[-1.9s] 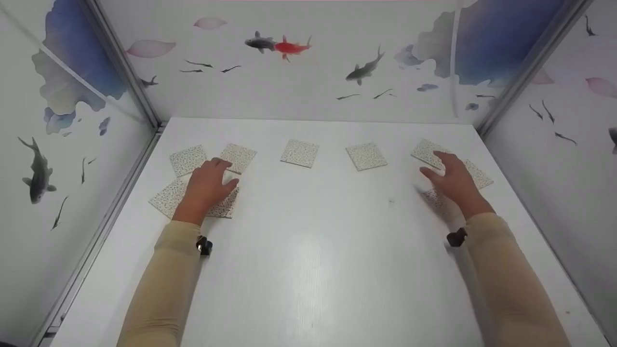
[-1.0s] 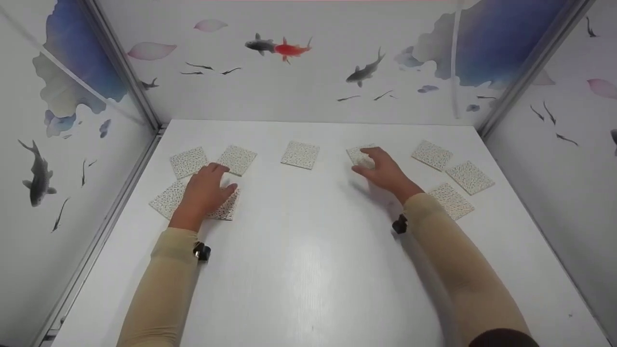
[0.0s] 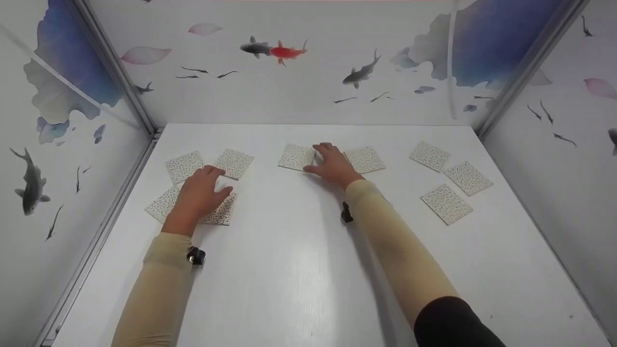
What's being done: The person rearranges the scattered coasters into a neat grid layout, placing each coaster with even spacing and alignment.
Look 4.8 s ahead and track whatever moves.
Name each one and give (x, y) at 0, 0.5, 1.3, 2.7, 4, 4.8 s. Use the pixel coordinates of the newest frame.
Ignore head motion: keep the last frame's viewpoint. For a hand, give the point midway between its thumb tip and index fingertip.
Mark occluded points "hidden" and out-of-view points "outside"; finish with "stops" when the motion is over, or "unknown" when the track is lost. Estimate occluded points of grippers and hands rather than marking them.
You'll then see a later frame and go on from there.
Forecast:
square speckled cream coaster: (297, 158) (297, 157) (297, 159) (289, 173) (288, 178) (289, 180)
right hand: (314, 159) (310, 160) (309, 164) (301, 176) (300, 181) (301, 183)

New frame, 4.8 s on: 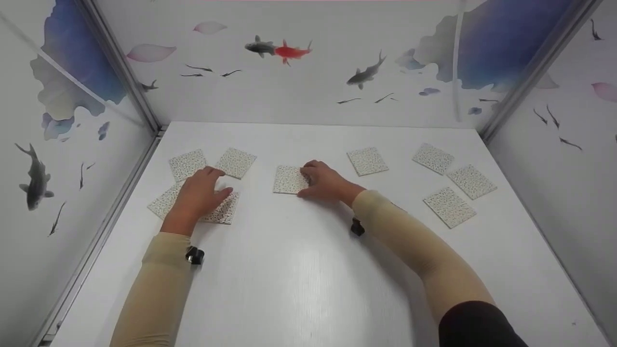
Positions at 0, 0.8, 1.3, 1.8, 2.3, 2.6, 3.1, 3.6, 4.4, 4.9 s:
left hand: (233, 182) (233, 183) (235, 184) (240, 183) (245, 184) (247, 183) (250, 182) (252, 182) (275, 185) (292, 191)
right hand: (304, 184) (304, 183) (304, 182) (312, 182) (344, 181) (369, 175) (405, 175) (414, 176) (412, 179) (412, 181)

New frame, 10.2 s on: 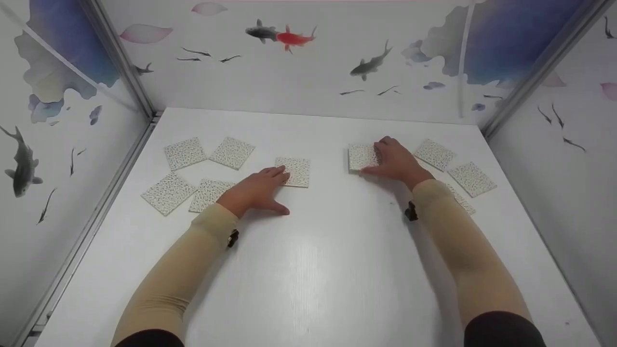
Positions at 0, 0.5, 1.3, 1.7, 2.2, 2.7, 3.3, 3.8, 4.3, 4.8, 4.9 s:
square speckled cream coaster: (365, 157) (356, 160) (340, 162) (335, 163) (330, 164) (329, 166) (327, 173) stops
right hand: (372, 163) (364, 173) (348, 169) (343, 169) (337, 169) (336, 173) (334, 179) stops

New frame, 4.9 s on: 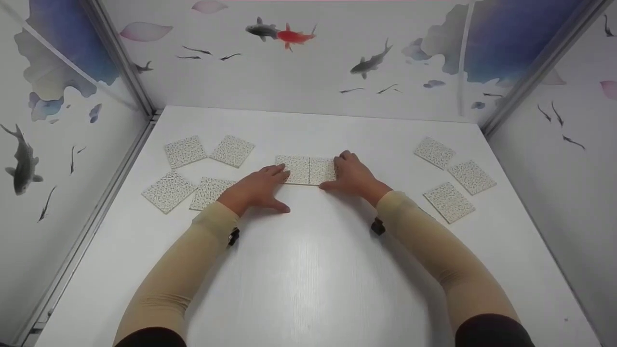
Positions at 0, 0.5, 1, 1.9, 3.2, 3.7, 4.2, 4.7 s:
square speckled cream coaster: (449, 202) (449, 202) (449, 202) (449, 202) (449, 202) (448, 202) (446, 200) (437, 193)
right hand: (332, 181) (332, 175) (351, 172) (432, 189) (460, 213) (459, 214) (457, 212) (447, 203)

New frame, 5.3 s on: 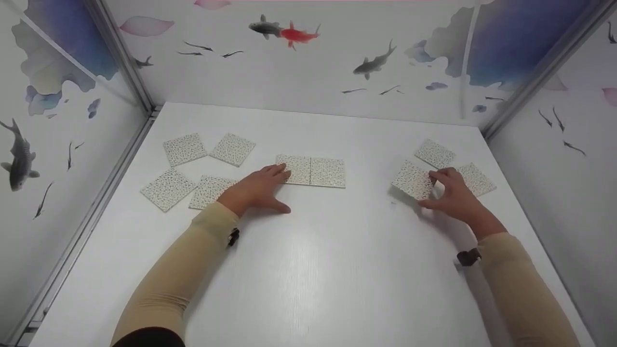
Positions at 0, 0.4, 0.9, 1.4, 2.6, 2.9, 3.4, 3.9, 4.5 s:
square speckled cream coaster: (414, 181) (402, 178) (390, 175) (378, 173) (366, 169) (364, 168) (364, 171) stops
right hand: (426, 190) (416, 186) (403, 180) (392, 177) (380, 172) (378, 172) (377, 174) (376, 177) (374, 178)

